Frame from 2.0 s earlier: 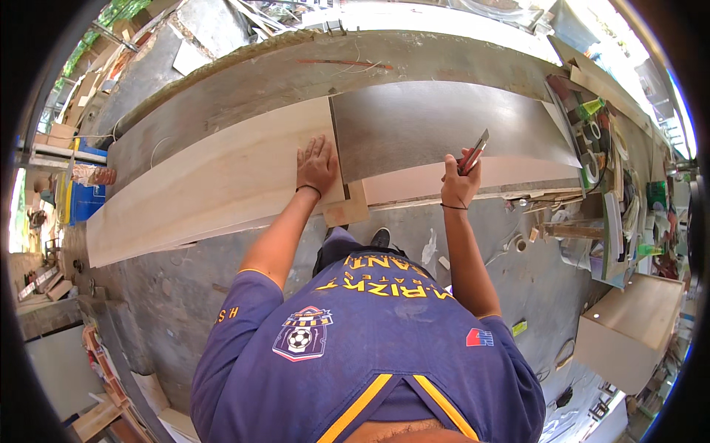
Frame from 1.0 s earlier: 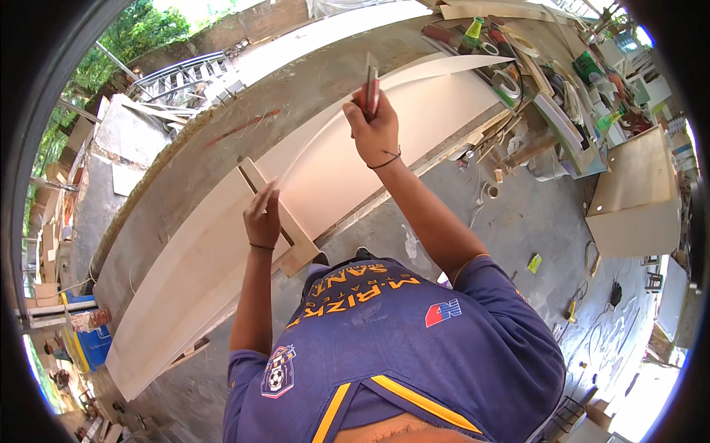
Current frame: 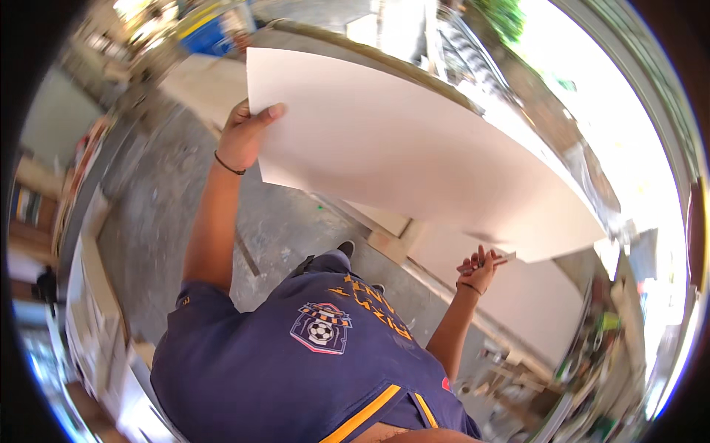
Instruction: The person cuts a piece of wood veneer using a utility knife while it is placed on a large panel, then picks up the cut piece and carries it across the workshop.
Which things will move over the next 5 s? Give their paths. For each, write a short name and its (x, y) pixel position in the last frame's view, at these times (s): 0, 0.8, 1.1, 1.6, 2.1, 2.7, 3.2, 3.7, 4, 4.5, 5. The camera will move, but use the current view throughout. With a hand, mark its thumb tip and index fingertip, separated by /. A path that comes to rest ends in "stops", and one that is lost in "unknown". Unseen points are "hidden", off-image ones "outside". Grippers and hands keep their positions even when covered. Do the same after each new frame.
dark wood veneer sheet with pale backing: (422, 155) (118, 262) (117, 318) (146, 359) (142, 385) (146, 415) (174, 404) (168, 419) (155, 431) (151, 433) (159, 437)
red utility knife: (488, 261) (272, 148) (191, 204) (168, 282) (143, 319) (145, 387) (186, 389) (170, 393) (150, 407) (152, 410) (180, 409)
left hand: (277, 109)/(284, 101) (124, 322)/(124, 314) (141, 375)/(141, 373) (154, 370)/(145, 367) (162, 417)/(154, 418) (232, 425)/(240, 425) outside (222, 437)/(232, 436) (254, 401)/(262, 397) (219, 431)/(229, 427) (199, 409)/(205, 402)
right hand: (491, 253)/(493, 252) (261, 139)/(264, 140) (181, 197)/(183, 205) (153, 274)/(162, 277) (145, 331)/(147, 329) (144, 394)/(146, 393) (186, 398)/(188, 393) (172, 398)/(174, 396) (152, 414)/(153, 410) (157, 418)/(156, 415) (187, 411)/(186, 411)

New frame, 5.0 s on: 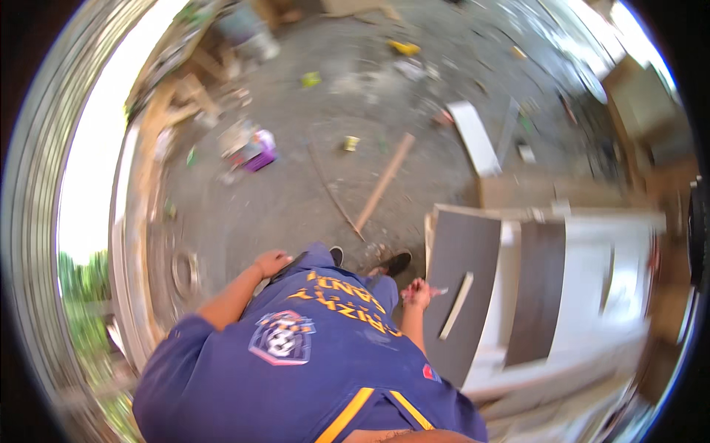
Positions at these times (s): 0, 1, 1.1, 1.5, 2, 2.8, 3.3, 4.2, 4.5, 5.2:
red utility knife: (427, 292) (332, 243) (316, 237) (272, 207) (201, 191) (138, 218) (136, 217) (124, 222) (124, 228) (124, 229)
left hand: (291, 263)/(285, 263) (257, 334)/(263, 333) (246, 323)/(252, 323) (197, 290)/(199, 292) (173, 278)/(170, 283) (142, 258)/(132, 253) (128, 254)/(127, 261) (127, 237)/(127, 243) stops
right hand: (421, 282)/(420, 284) (327, 241)/(328, 247) (312, 235)/(313, 240) (267, 208)/(268, 210) (200, 197)/(201, 195) (137, 222)/(139, 220) (133, 221)/(138, 219) (124, 225)/(125, 219) (125, 229)/(126, 226) (125, 230)/(128, 227)

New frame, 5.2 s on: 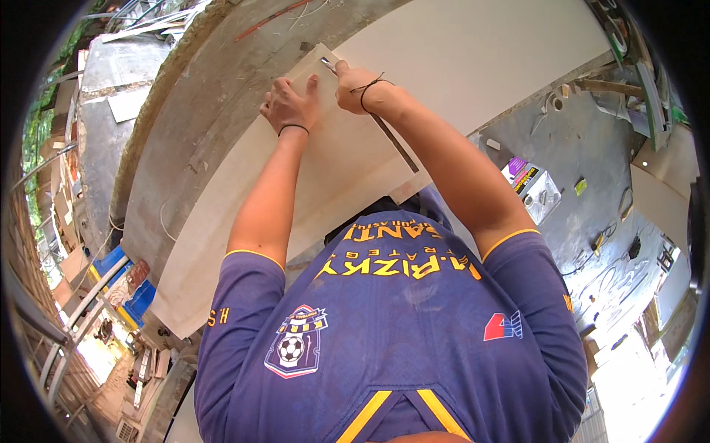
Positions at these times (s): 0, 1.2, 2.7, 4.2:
red utility knife: (334, 69) (409, 159) (342, 72) (430, 197)
right hand: (346, 90)/(351, 80) (418, 186)/(420, 169) (348, 87)/(353, 79) (434, 218)/(440, 201)

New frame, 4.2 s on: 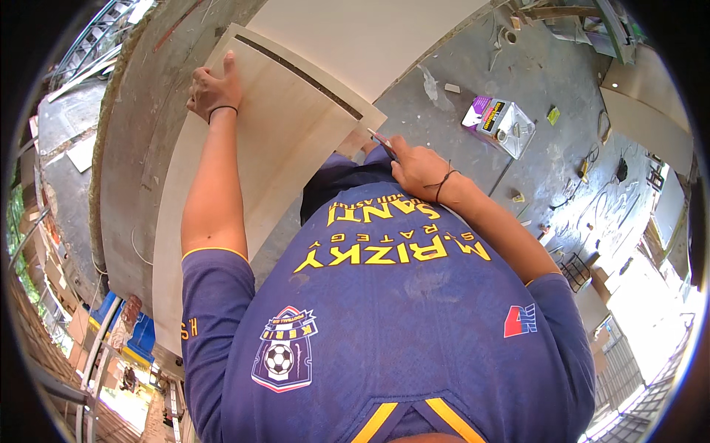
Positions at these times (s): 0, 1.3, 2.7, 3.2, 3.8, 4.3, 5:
red utility knife: (385, 144) (281, 56) (443, 114) (526, 84) (547, 28) hidden hidden
left hand: (234, 54)/(206, 70) (239, 54)/(215, 68) (233, 54)/(211, 67) (212, 80)/(194, 93) (248, 96)/(229, 103) (300, 117)/(276, 134) (360, 146)/(349, 169)
right hand: (396, 164)/(398, 145) (296, 69)/(303, 58) (443, 134)/(440, 121) (520, 93)/(518, 86) (545, 25)/(544, 20) unknown

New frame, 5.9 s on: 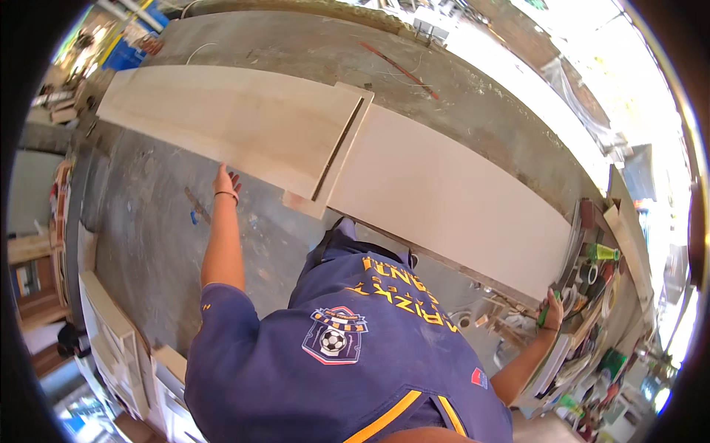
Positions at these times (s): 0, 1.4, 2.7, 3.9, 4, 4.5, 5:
long light plywood panel: (227, 116) (232, 108) (211, 109) (195, 111) (194, 112) (202, 109) (205, 114)
small rectangular plywood board: (342, 150) (346, 158) (447, 97) (428, 92) stops
long metal file with green handle: (564, 277) (364, 181) (544, 101) (417, 129) (421, 135) (406, 138) (428, 134)
left hand: (221, 161)/(228, 166) (207, 139)/(211, 144) (218, 150)/(229, 143) (218, 150)/(239, 147) (217, 151)/(237, 148) (195, 148)/(208, 144) (194, 148)/(210, 139)
right hand: (550, 289)/(549, 297) (320, 221)/(336, 222) (520, 102)/(523, 105) (392, 151)/(401, 154) (395, 154)/(402, 157) (383, 159)/(395, 161) (423, 162)/(434, 164)

